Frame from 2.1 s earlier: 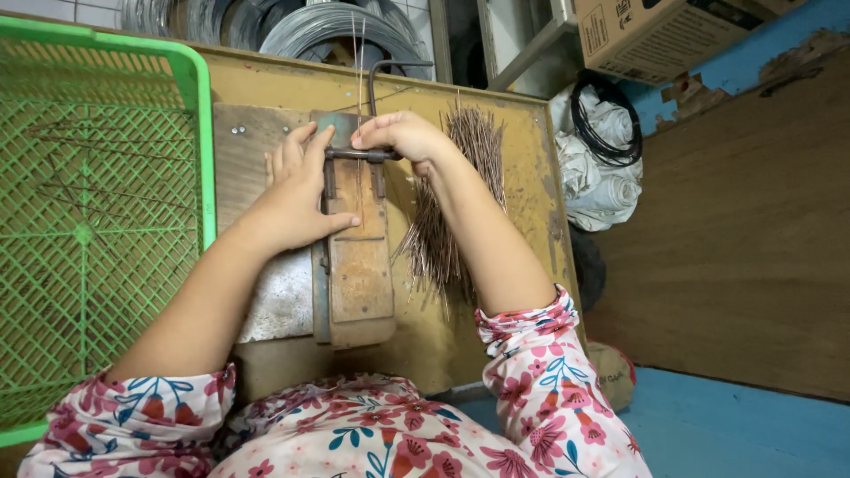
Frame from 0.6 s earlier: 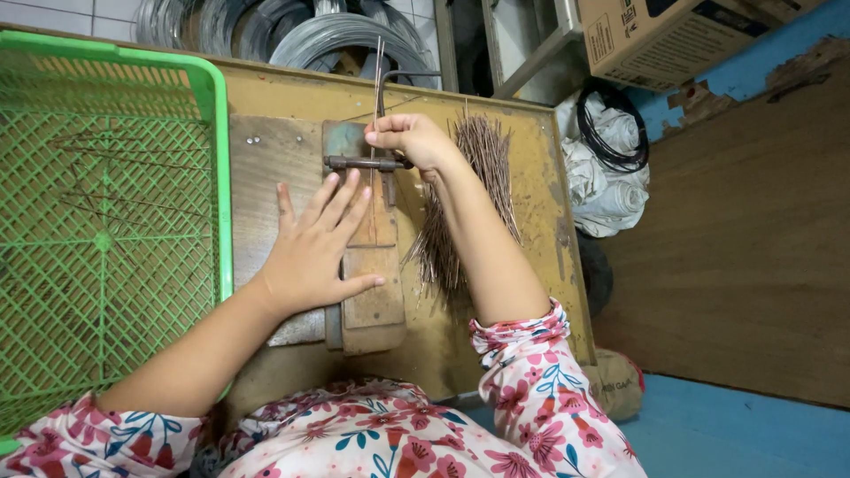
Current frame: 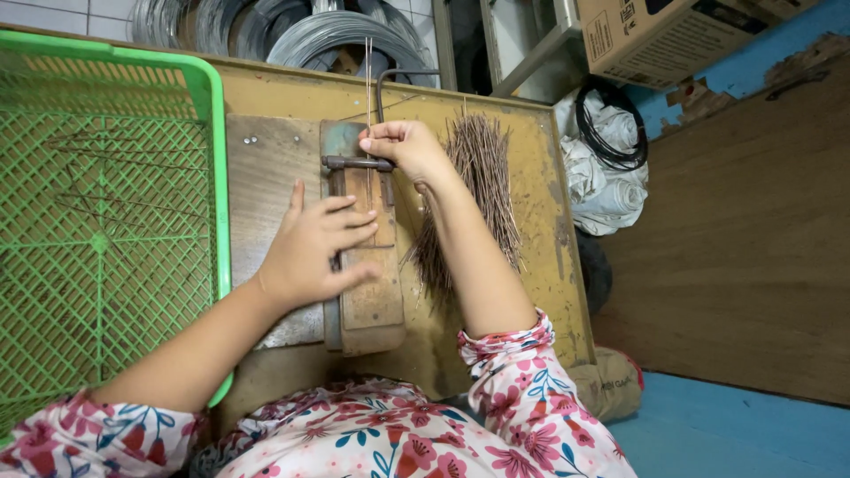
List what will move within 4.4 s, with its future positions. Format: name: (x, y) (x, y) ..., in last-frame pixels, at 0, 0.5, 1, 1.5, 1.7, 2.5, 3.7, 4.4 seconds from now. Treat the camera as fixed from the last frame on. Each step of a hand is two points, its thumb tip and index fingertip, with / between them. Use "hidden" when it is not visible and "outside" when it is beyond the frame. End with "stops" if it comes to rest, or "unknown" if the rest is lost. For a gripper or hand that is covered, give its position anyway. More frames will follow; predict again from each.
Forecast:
bent metal lever handle: (380, 96) (380, 96) (380, 96) (384, 95) (385, 88) (394, 63) (410, 36) (465, 55)
thin copper wire pieces: (368, 135) (375, 135) (374, 132) (376, 129) (375, 129) (373, 128) (380, 202) (380, 202)
left hand: (383, 272)/(376, 231) (373, 86)/(364, 69) (368, 92)/(367, 80) (370, 97)/(368, 82) (370, 96)/(368, 81) (371, 94)/(366, 79) (335, 154)/(348, 139) (333, 151)/(347, 141)
right hand: (359, 144)/(362, 135) (358, 145)/(358, 139) (407, 131)/(402, 141) (401, 145)/(394, 158) (397, 137)/(398, 149) (400, 123)/(393, 126) (406, 70)/(412, 58) (426, 97)/(452, 65)

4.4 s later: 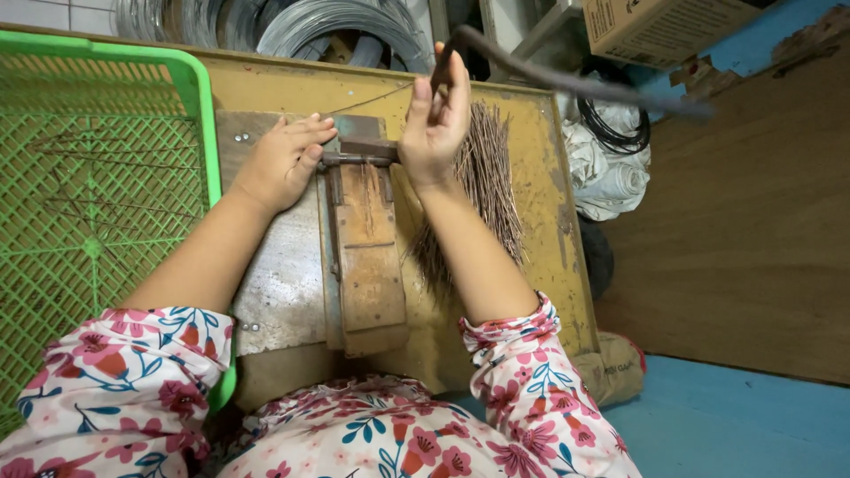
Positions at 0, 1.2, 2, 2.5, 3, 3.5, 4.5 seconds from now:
bent metal lever handle: (458, 40) (448, 295) (418, 12) (386, 34) (373, 82) stops
thin copper wire pieces: (368, 186) (368, 186) (368, 186) (359, 205) (364, 180) (371, 157) (373, 217)
left hand: (323, 145)/(338, 134) (319, 149)/(338, 135) (312, 122)/(287, 135) (355, 187)/(345, 213) (362, 155)/(359, 169) (364, 133)/(363, 152) (363, 203)/(358, 202)
right hand: (418, 86)/(445, 51) (427, 208)/(432, 210) (403, 36)/(402, 13) (383, 73)/(392, 67) (369, 123)/(379, 126) (370, 145)/(346, 134) (355, 165)/(343, 161)

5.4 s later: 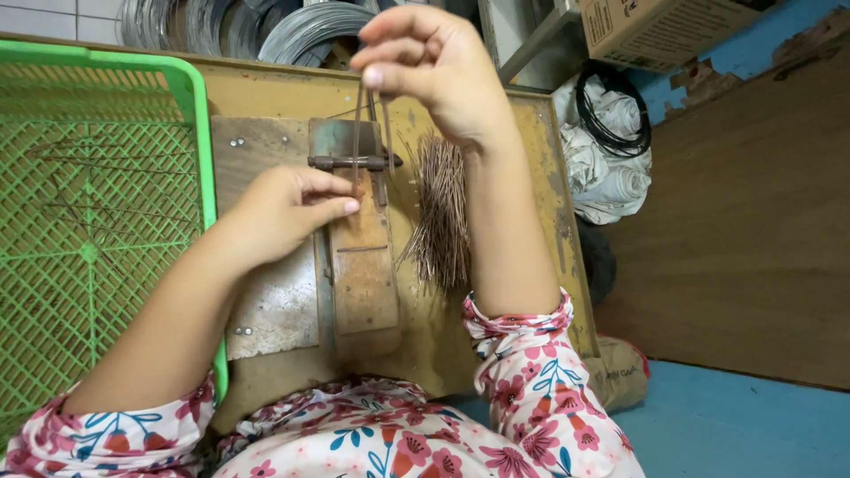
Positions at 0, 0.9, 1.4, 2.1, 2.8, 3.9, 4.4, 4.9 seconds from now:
thin copper wire pieces: (363, 126) (272, 174) (181, 180) (115, 166) (141, 170) hidden hidden hidden
left hand: (356, 209)/(363, 196) (299, 202)/(298, 193) (266, 245)/(217, 188) (167, 203)/(119, 218) (169, 198)/(127, 190) (445, 251)/(443, 238) (447, 244)/(438, 240) (449, 244)/(445, 241)
right hand: (361, 81)/(366, 38) (308, 248)/(309, 173) (243, 213)/(214, 179) (154, 170)/(149, 154) (196, 227)/(170, 197) (449, 212)/(462, 205) (462, 209)/(465, 207) (472, 215)/(471, 213)

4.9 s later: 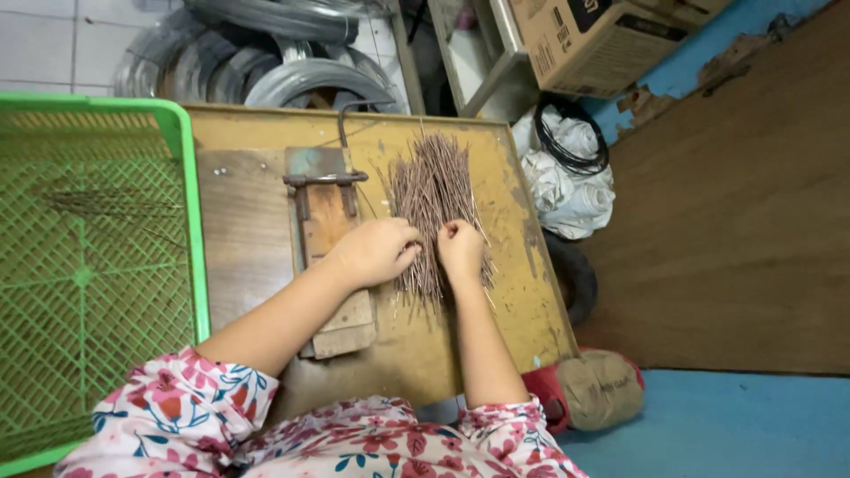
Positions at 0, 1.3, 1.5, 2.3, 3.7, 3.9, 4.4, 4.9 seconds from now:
thin copper wire pieces: hidden (403, 229) (394, 230) (394, 225) (369, 100) (356, 109) (323, 127) (320, 150)
left hand: (418, 252)/(415, 250) (401, 207)/(400, 195) (392, 200)/(389, 186) (389, 189)/(389, 178) (296, 175)/(291, 148) (295, 178)/(301, 162) stops
right hand: (443, 231)/(443, 230) (400, 250)/(406, 236) (392, 261)/(400, 247) (396, 268)/(399, 254) (365, 97)/(368, 92) (355, 94)/(359, 91) (322, 131)/(325, 126) (316, 157)/(318, 152)

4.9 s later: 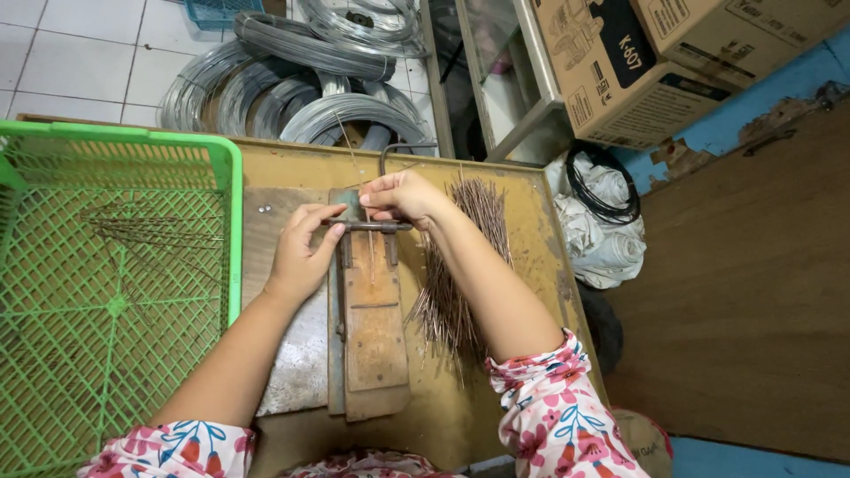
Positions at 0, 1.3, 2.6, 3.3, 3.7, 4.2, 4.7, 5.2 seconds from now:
bent metal lever handle: (382, 162) (382, 162) (382, 162) (382, 162) (382, 162) (382, 162) (384, 165) (394, 126)
left hand: (340, 225)/(345, 205) (341, 225)/(349, 210) (342, 226)/(346, 206) (347, 188)/(352, 167) (354, 182)/(377, 175) stops
right hand: (358, 202)/(360, 196) (367, 200)/(368, 187) (366, 217)/(366, 207) (365, 215)/(365, 204) (365, 216)/(365, 206) (403, 187)/(404, 191) (385, 213)/(391, 220) (387, 143)/(387, 157)

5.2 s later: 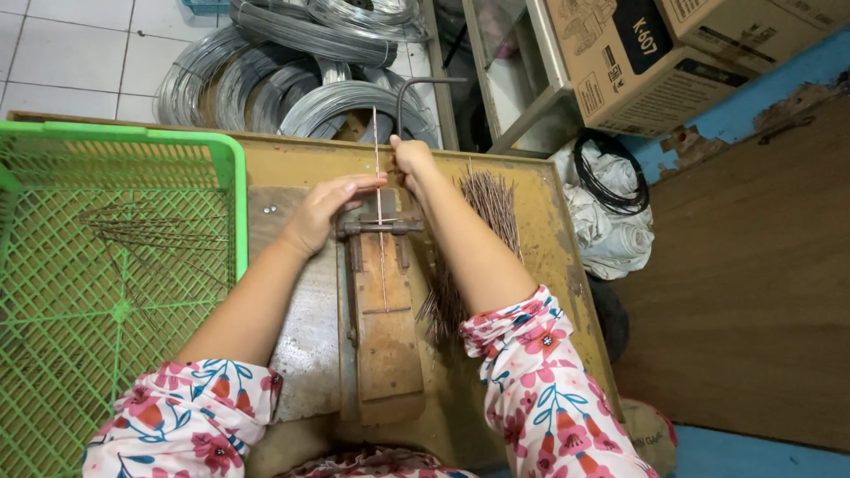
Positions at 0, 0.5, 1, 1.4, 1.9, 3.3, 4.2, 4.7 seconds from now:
bent metal lever handle: (400, 119) (400, 122) (395, 123) (401, 114) (423, 78) (499, 321) (480, 360) (487, 350)
left hand: (356, 182)/(383, 177) (368, 212)/(368, 206) (371, 217)/(366, 206) (370, 215)/(369, 206) (364, 210)/(366, 202) (375, 225)/(367, 208) (365, 217)/(369, 207) (365, 218)/(369, 208)
right hand: (392, 136)/(392, 150) (383, 158)/(386, 156) (384, 167)/(388, 181) (381, 167)/(398, 174) (402, 119)/(407, 119) (450, 233)/(454, 231) (459, 304)/(452, 284) (468, 274)/(454, 257)

